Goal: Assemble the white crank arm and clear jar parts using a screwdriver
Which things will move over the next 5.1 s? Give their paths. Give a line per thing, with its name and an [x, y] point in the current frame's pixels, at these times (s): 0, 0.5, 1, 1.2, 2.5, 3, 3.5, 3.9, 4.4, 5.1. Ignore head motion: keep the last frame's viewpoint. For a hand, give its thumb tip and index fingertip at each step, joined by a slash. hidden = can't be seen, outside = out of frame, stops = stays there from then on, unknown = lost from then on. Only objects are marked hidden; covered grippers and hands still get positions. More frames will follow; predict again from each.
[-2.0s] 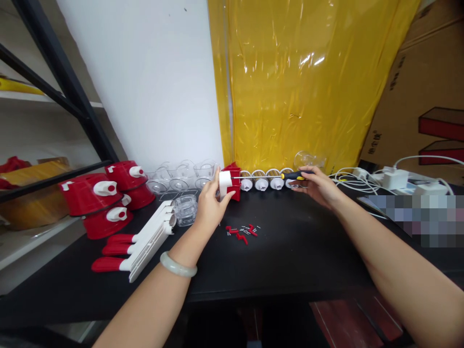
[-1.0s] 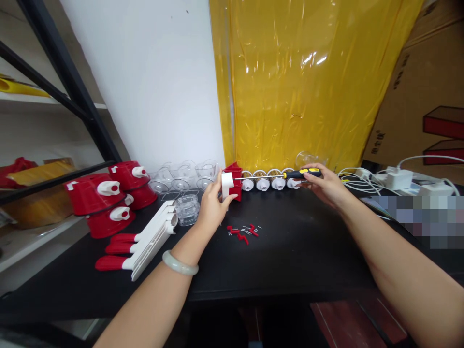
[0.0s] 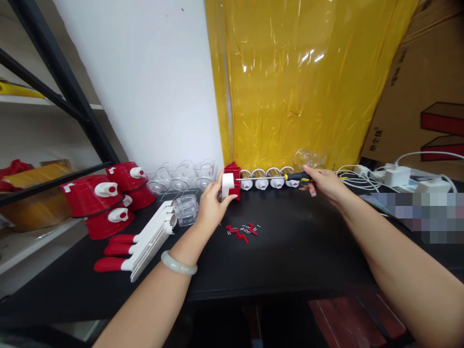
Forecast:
right hand: [302, 168]/[305, 182] [301, 172]/[304, 168] [302, 171]/[302, 172] [300, 170]/[301, 176] [298, 175]/[300, 173] [298, 172]/[302, 181] [298, 171]/[304, 183] [297, 169]/[308, 186] [296, 169]/[309, 186] [296, 171]/[300, 187]

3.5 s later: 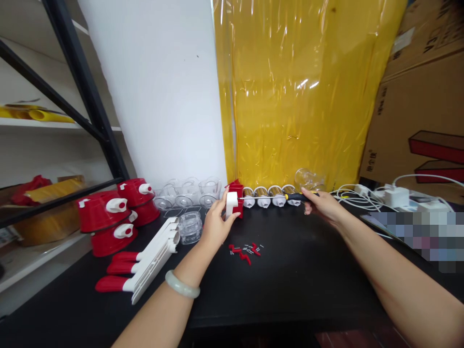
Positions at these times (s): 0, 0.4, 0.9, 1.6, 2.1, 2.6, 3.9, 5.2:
right hand: [300, 190]/[306, 202] [299, 188]/[311, 204] [298, 188]/[312, 205] [298, 190]/[303, 206] [298, 190]/[302, 204] [299, 193]/[301, 192] [303, 190]/[309, 195] [298, 195]/[304, 198]

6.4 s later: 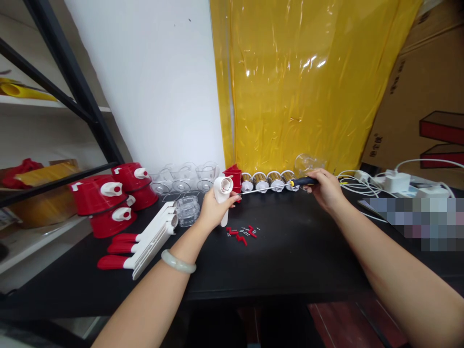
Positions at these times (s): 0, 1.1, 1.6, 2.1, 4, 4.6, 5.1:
black and yellow screwdriver: [292, 183] [293, 186] [293, 187] [292, 186] [297, 178] [303, 178] [303, 178]
left hand: [240, 196]/[232, 182] [244, 204]/[238, 195] stops
right hand: [306, 174]/[311, 177] [309, 175]/[312, 176] [307, 176]/[312, 176] [308, 176]/[311, 176] [317, 170]/[321, 172] [325, 169]/[329, 170] [326, 169]/[329, 170]

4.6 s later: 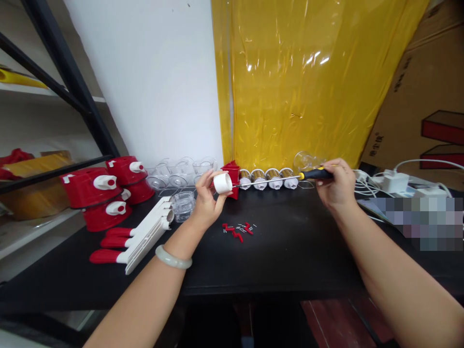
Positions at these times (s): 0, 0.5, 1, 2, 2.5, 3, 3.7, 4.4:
left hand: [230, 193]/[215, 174] [232, 194]/[225, 178] [232, 194]/[230, 178] [233, 194]/[233, 177] [233, 194]/[232, 176] stops
right hand: [325, 167]/[329, 169] [326, 167]/[329, 168] [326, 167]/[331, 168] [325, 166]/[328, 169] [320, 162]/[324, 167] [328, 165]/[317, 166] [320, 161]/[316, 167] [322, 166]/[314, 164]

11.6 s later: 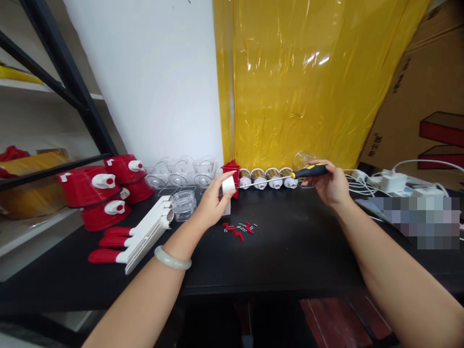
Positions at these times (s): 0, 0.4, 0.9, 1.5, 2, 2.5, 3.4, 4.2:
right hand: [326, 164]/[313, 165] [323, 161]/[314, 167] [329, 159]/[315, 171] [321, 161]/[312, 166] [328, 159]/[315, 169] [318, 163]/[310, 167] [317, 162]/[306, 169] [321, 161]/[310, 169]

